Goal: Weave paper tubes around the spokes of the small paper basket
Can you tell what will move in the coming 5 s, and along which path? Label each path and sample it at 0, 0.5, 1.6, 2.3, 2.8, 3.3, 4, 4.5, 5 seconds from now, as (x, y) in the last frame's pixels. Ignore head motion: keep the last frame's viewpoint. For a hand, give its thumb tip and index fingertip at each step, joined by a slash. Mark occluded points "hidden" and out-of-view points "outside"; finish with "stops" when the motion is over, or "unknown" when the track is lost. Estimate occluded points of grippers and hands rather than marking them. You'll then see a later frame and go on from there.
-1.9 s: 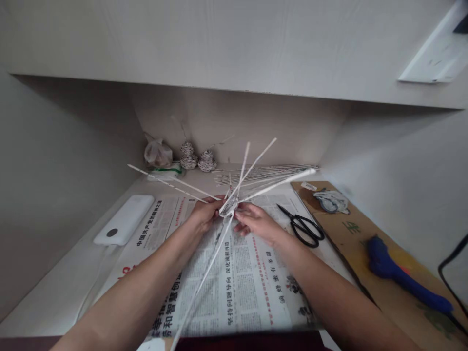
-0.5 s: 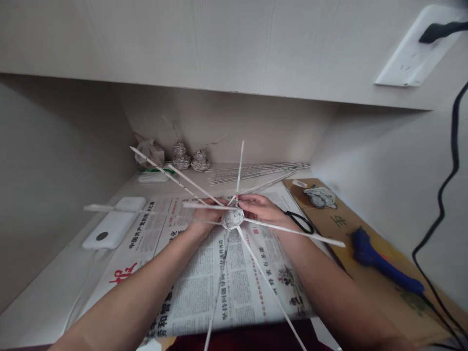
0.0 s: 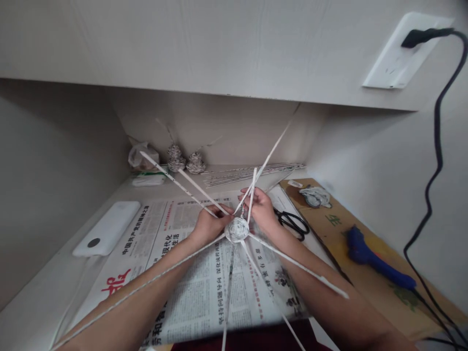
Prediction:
small woven paper basket with spokes: (237, 229) (231, 220) (230, 220) (225, 218) (227, 218) (227, 220) (227, 221) (227, 221) (229, 217)
left hand: (236, 217)/(233, 213) (228, 210)/(228, 207) (229, 205)/(230, 204) (225, 203)/(221, 200) (228, 206)/(224, 201) (230, 211)/(227, 208) (227, 205)/(223, 208) (225, 204)/(221, 207) (217, 220)/(221, 212)

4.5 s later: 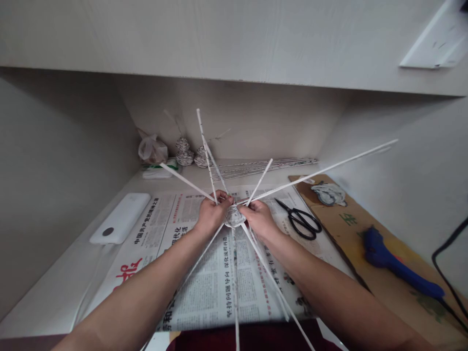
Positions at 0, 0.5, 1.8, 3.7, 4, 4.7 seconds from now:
left hand: (233, 198)/(229, 202) (225, 215)/(229, 207) (240, 211)/(236, 205) unknown
right hand: (236, 206)/(237, 205) (241, 205)/(239, 205) (236, 211)/(235, 213) (239, 202)/(242, 206) (238, 204)/(240, 201) (243, 198)/(246, 194)

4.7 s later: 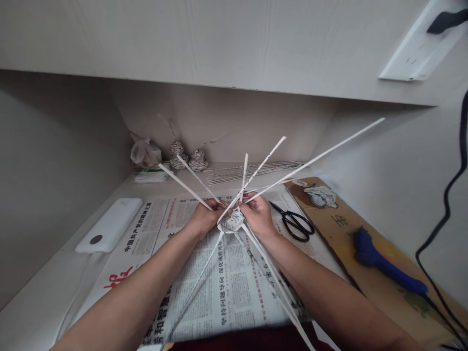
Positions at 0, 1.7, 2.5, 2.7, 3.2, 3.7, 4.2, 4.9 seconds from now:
small woven paper basket with spokes: (231, 220) (228, 219) (230, 219) (235, 213) (243, 216) (239, 226) (234, 225) (233, 224)
right hand: (238, 202)/(241, 198) (233, 206)/(236, 209) (231, 209)/(233, 212) (238, 205)/(239, 209) unknown

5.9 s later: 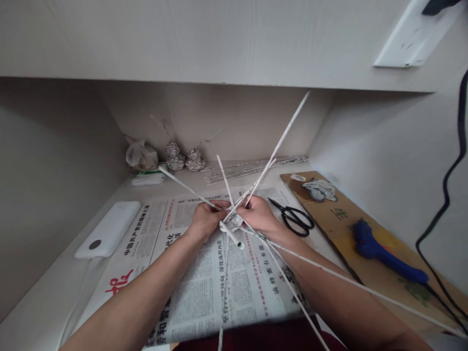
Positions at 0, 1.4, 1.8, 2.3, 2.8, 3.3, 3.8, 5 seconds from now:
small woven paper basket with spokes: (232, 220) (229, 222) (229, 222) (228, 222) (218, 220) (222, 222) (223, 219) (222, 213)
left hand: (236, 212)/(230, 206) (233, 206)/(225, 208) (233, 206)/(229, 210) (233, 213)/(227, 215) (223, 211)/(217, 211) (230, 218)/(223, 216) (229, 212)/(223, 211) (223, 198)/(221, 200)
right hand: (236, 210)/(237, 210) (229, 208)/(232, 208) (230, 209)/(229, 209) (233, 209)/(232, 210) (237, 217)/(234, 218) (240, 202)/(239, 200) (237, 201)/(235, 191) unknown

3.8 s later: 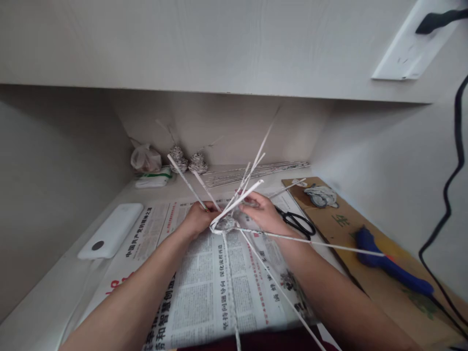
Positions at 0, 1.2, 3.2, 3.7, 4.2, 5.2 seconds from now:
left hand: (230, 216)/(224, 215) (225, 202)/(222, 203) (228, 216)/(224, 214) (229, 217)/(226, 217) (229, 215)/(226, 216) (232, 217)/(230, 210)

